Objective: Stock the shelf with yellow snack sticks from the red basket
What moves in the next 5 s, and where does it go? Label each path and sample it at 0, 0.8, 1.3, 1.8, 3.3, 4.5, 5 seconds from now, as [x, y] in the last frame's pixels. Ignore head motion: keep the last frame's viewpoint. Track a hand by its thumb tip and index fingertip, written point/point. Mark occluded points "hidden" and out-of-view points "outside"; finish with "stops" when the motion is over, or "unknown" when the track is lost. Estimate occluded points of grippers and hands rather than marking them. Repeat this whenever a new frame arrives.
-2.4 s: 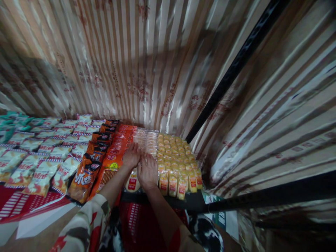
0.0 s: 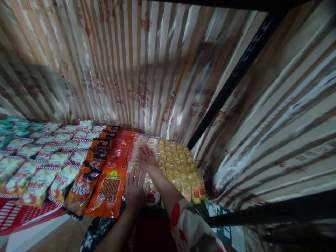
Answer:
right hand: [140, 155]/[139, 149] [136, 150]/[136, 145] [137, 148]/[138, 143] [132, 144]/[134, 139] [137, 137]/[140, 133] [160, 208]/[156, 196] [152, 218]/[149, 199]

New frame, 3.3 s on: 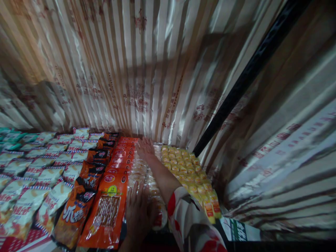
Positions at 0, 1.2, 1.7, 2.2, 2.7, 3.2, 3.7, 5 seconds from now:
left hand: [150, 203]/[148, 188] [151, 203]/[148, 188] [151, 208]/[150, 191] [149, 240]/[151, 219] [150, 241]/[151, 219] [151, 244]/[154, 222] outside/[186, 238] outside/[198, 241]
right hand: [136, 145]/[139, 140] [166, 235]/[160, 220] [157, 248]/[152, 223] [154, 247]/[151, 224] outside/[152, 230] outside/[157, 233] [194, 251]/[193, 227] [207, 250]/[205, 226]

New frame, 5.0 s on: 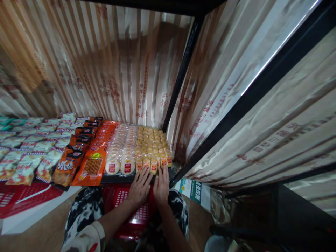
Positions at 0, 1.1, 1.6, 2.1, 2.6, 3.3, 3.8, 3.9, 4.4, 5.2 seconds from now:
left hand: [149, 185]/[154, 174] [154, 178]/[157, 168] stops
right hand: [158, 178]/[159, 167] [160, 160]/[160, 153] [159, 156]/[160, 149] [159, 153]/[159, 147] [157, 151]/[157, 146] [159, 153]/[157, 150] [159, 154]/[157, 149] [159, 153]/[158, 149] [155, 146]/[155, 143] [154, 144]/[156, 141]

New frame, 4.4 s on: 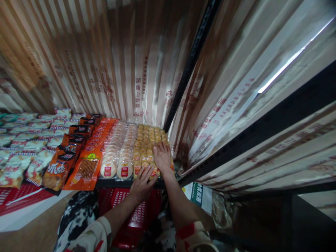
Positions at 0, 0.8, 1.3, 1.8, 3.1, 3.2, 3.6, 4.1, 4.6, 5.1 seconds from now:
right hand: [155, 148]/[155, 144] [155, 146]/[157, 141] [155, 146]/[157, 142] [155, 141]/[158, 138] [149, 139]/[151, 134] [148, 140]/[151, 135] [143, 139]/[145, 133] [138, 138]/[140, 132] [145, 135]/[149, 130] [156, 136]/[161, 133]

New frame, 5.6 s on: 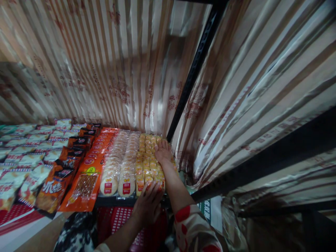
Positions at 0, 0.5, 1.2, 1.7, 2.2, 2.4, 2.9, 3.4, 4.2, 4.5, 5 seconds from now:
left hand: [159, 205]/[165, 190] [159, 206]/[163, 193] [152, 216]/[158, 201] [152, 215]/[157, 201] [153, 216]/[157, 202] [154, 216]/[158, 201] [157, 216]/[159, 201] [157, 210]/[160, 198] [148, 210]/[152, 196] [145, 206]/[150, 192] [146, 204]/[151, 190]
right hand: [157, 146]/[161, 141] [163, 201]/[163, 186] [157, 216]/[157, 198] [158, 215]/[158, 197] [160, 214]/[158, 197] [160, 214]/[157, 196] [161, 212]/[157, 195] [165, 214]/[160, 196] [163, 206]/[162, 190] [160, 196]/[164, 182] [158, 194]/[162, 180]

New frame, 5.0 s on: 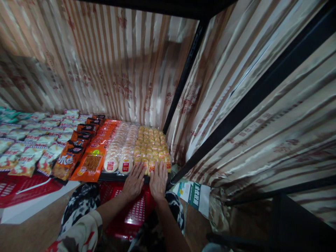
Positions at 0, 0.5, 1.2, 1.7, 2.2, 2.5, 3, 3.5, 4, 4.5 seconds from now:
left hand: [142, 179]/[147, 168] [151, 179]/[157, 170] [154, 178]/[159, 170] [154, 181]/[159, 171] [153, 181]/[159, 170] [153, 181]/[159, 170] [154, 181]/[159, 173] [148, 183]/[151, 173] [144, 185]/[148, 173] [143, 186]/[146, 174]
right hand: [152, 172]/[156, 162] [155, 173]/[159, 162] [143, 158]/[144, 149] [137, 153]/[140, 145] [133, 148]/[136, 142] [134, 148]/[137, 141] [140, 145]/[143, 138] [152, 175]/[159, 167] [152, 177]/[159, 168] [148, 181]/[154, 170]

